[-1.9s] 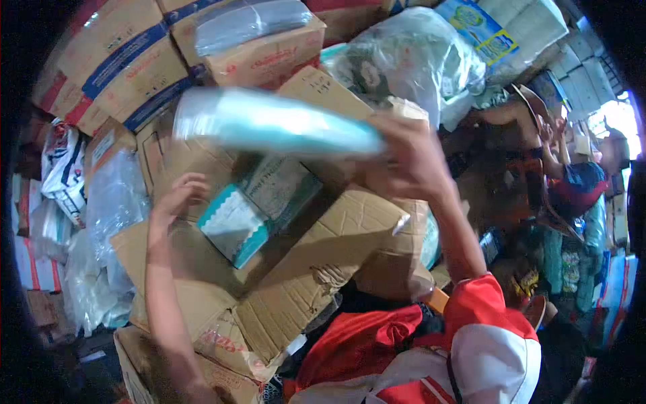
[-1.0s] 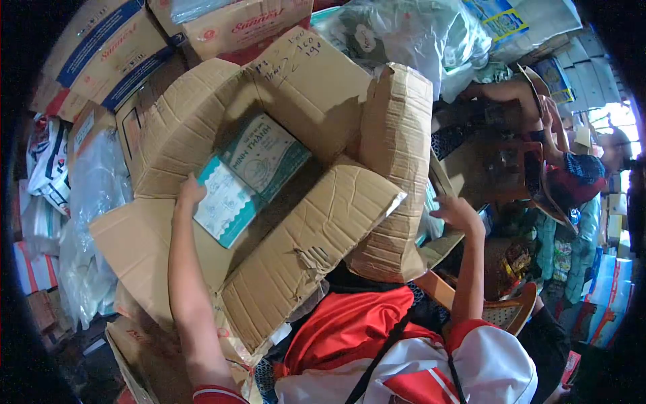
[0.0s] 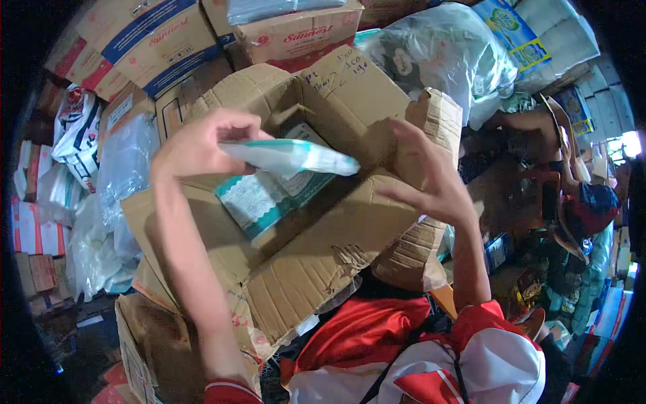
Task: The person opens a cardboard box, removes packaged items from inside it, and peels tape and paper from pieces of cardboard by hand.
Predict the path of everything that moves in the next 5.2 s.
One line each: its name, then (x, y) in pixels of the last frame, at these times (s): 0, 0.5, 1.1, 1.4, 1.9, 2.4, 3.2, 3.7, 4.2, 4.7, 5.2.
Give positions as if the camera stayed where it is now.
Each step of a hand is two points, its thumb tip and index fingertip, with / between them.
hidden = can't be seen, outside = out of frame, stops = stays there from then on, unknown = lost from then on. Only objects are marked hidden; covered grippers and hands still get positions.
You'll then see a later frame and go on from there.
teal and white plastic pack: (291, 157) (486, 109) (481, 197) hidden hidden hidden hidden hidden hidden hidden hidden
teal and white plastic pack: (306, 178) (306, 178) (304, 162) (297, 160) (284, 127) (504, 143) (459, 234) (459, 234) (459, 234) (459, 234) hidden
teal and white plastic pack: (250, 202) (250, 202) (250, 202) (250, 202) (250, 202) (250, 202) (260, 194) (258, 197) (253, 192) (360, 121) (464, 197)
left hand: (254, 174)/(243, 153) (265, 101)/(260, 103) (286, 167)/(286, 171) (284, 158)/(282, 160) (229, 121)/(247, 110) (276, 120)/(290, 119) (239, 183)/(239, 186) (231, 195)/(230, 200) (230, 173)/(231, 173) (308, 108)/(303, 118) (420, 164)/(408, 166)
right hand: (384, 168)/(398, 121) (507, 172)/(517, 162) (482, 213)/(484, 209) (463, 233)/(458, 225) (413, 112)/(411, 84) (544, 170)/(550, 156) (466, 194)/(474, 194) (450, 159)/(452, 151) (453, 159)/(452, 150) (483, 139)/(479, 118) (523, 221)/(531, 174)

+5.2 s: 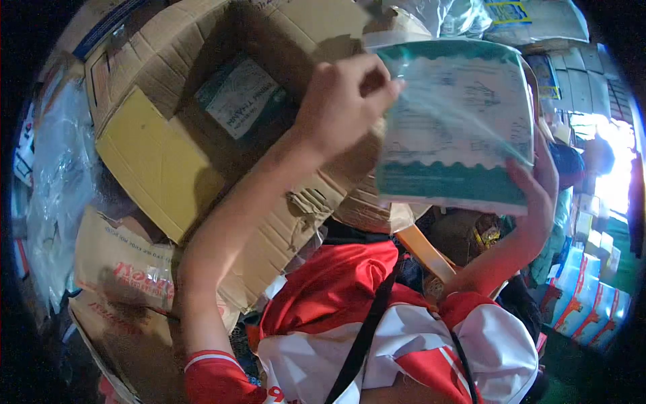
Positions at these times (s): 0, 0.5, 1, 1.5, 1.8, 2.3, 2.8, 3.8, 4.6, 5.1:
teal and white plastic pack: (454, 125) (427, 174) (385, 194) hidden hidden hidden hidden hidden hidden hidden
left hand: (394, 82)/(377, 85) (295, 47)/(296, 57) (277, 62)/(280, 75) (278, 90)/(269, 93) (278, 94)/(266, 95) (275, 94)/(265, 99) (272, 95)/(263, 100) (274, 95)/(266, 100) (280, 97)/(267, 98) (271, 100)/(262, 104)
right hand: (523, 163)/(528, 115) (431, 182)/(441, 179) (500, 174)/(517, 50) (246, 366)/(142, 318) outside outside outside/(83, 278) (299, 243)/(136, 56) (361, 200)/(148, 44) (433, 35)/outside

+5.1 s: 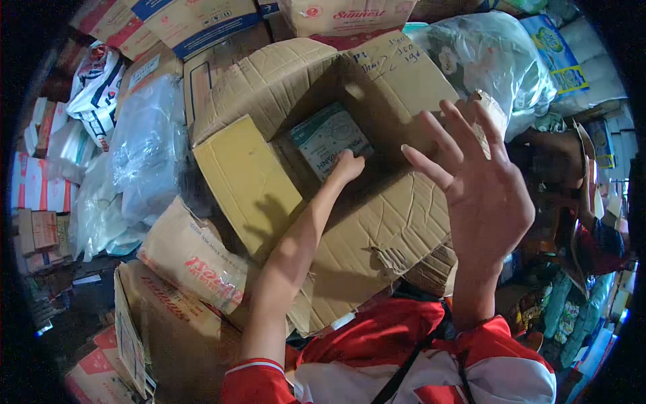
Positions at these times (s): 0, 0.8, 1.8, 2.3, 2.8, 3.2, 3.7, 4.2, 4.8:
teal and white plastic pack: (331, 140) (332, 144) (508, 153) (529, 228) (482, 227) stops
left hand: (363, 155)/(353, 156) (323, 152)/(324, 158) (488, 169)/(470, 149) (444, 251)/(445, 209) (363, 306)/(378, 279) (361, 315)/(373, 299) (330, 335)/(336, 328) (328, 334)/(324, 338) (311, 340)/(296, 351)
right hand: (507, 151)/(471, 100) (426, 166)/(435, 126) (548, 195)/(516, 157) (545, 231)/(545, 230) (510, 214)/(508, 229) (563, 265)/(555, 245) outside/(492, 403) (482, 398)/(474, 396) (338, 310)/(331, 309)

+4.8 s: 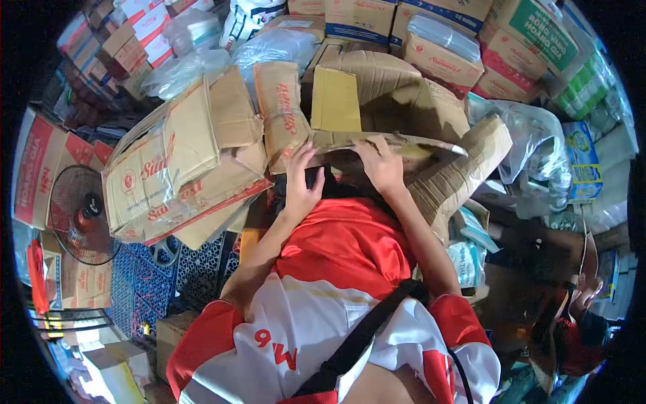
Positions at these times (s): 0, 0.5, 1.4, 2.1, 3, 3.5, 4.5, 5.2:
cardboard scrap with tape and white paper: hidden hidden (377, 127) hidden (372, 144) (369, 147) (369, 162) (393, 139)
left hand: (321, 169)/(314, 150) (326, 172)/(322, 144) (359, 124)/(352, 114) (347, 129)/(341, 123) (353, 140)/(353, 133) (352, 137)/(351, 131) (347, 131)/(344, 123) (363, 151)/(355, 146)
right hand: (359, 152)/(356, 144) (361, 138)/(363, 134) (392, 125)/(391, 120) (409, 136)/(406, 135) (383, 157)/(379, 150) (381, 158)/(378, 152) (384, 178)/(386, 172) (408, 130)/(408, 127)

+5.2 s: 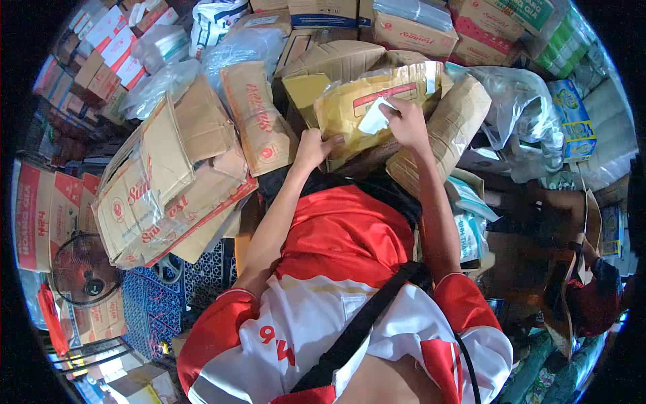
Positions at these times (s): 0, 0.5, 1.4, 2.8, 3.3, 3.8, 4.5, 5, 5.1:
open brown cardboard box: (368, 113) (363, 108) (362, 110) (349, 89) stops
cardboard scrap with tape and white paper: (369, 121) (359, 128) (401, 150) (369, 127) (347, 116) (334, 114) (341, 110) (329, 109) (328, 110)
left hand: (341, 137)/(333, 134) (324, 116)/(318, 126) (321, 124)/(310, 130) (333, 148)/(332, 133) (321, 135)/(318, 117) (310, 132)/(311, 107) (268, 106)/(295, 95) (332, 130)/(337, 119) (329, 130)/(334, 119)
right hand: (383, 109)/(383, 106) (381, 135)/(380, 134) (464, 110)/(464, 108) (432, 94)/(428, 100) (407, 96)/(406, 85) (351, 136)/(374, 74) (367, 112)/(368, 106) (360, 123)/(353, 112) (360, 129)/(351, 112)

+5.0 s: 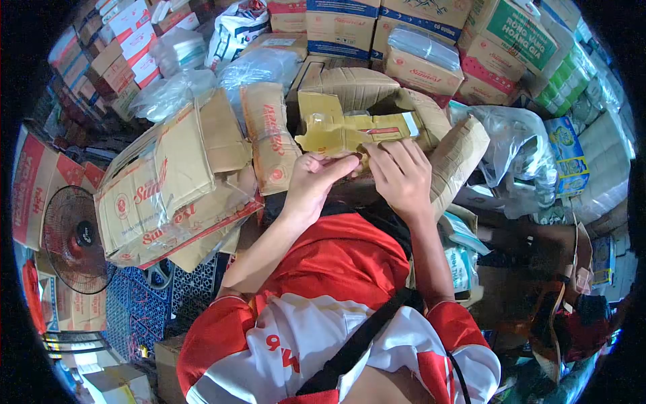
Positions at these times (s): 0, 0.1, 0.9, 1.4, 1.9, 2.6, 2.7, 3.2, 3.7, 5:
cardboard scrap with tape and white paper: (348, 141) (347, 142) (352, 140) (355, 144) (363, 153) (376, 161) (378, 164) (366, 161) (345, 164) (357, 157)
left hand: (349, 162)/(354, 152) (346, 161)/(351, 151) (348, 160)/(350, 151) (345, 158)/(349, 152) (349, 161)/(352, 162) (353, 168)/(355, 166) (354, 170)/(358, 161) (353, 151)/(358, 161) (327, 136)/(330, 140) (348, 155)/(351, 153)
right hand: (374, 157)/(370, 147) (373, 162)/(368, 147) (379, 161)/(381, 160) (375, 163)/(379, 155) (386, 153)/(389, 147) (388, 150)/(388, 147) (385, 149)/(385, 145) (376, 147)/(371, 136) (366, 181)/(350, 157) (369, 159)/(363, 144)

